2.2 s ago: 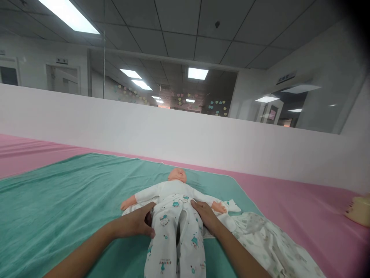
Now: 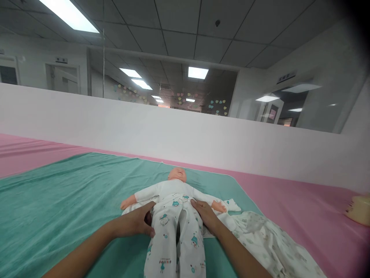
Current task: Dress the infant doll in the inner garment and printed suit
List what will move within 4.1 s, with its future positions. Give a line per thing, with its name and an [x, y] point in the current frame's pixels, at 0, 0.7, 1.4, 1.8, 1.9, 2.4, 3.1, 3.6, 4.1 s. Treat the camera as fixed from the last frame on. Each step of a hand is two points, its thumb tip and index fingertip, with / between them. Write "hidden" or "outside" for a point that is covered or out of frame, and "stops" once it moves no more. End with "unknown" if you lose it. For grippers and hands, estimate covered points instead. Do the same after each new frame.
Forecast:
right hand: [193, 201]/[190, 211] [193, 200]/[194, 213] [193, 200]/[194, 213] [193, 200]/[195, 213] [193, 200]/[195, 212] [193, 200]/[194, 213] [193, 199]/[193, 212] [193, 200]/[194, 213] [194, 220]/[190, 209]

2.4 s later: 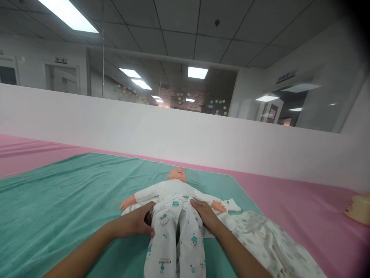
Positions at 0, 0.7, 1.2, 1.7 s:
right hand: [192, 200]/[194, 213] [193, 199]/[193, 212] [193, 200]/[193, 213] [193, 220]/[190, 209]

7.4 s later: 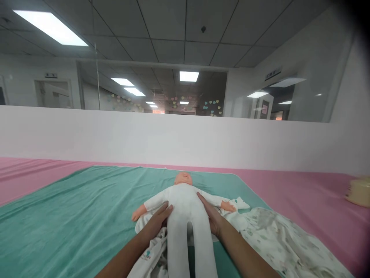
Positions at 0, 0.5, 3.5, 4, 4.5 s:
infant doll with white body: [185, 207] [184, 205] [89, 199] stops
right hand: [198, 194]/[188, 199] [197, 195]/[187, 200] [138, 203]/[133, 197] unknown

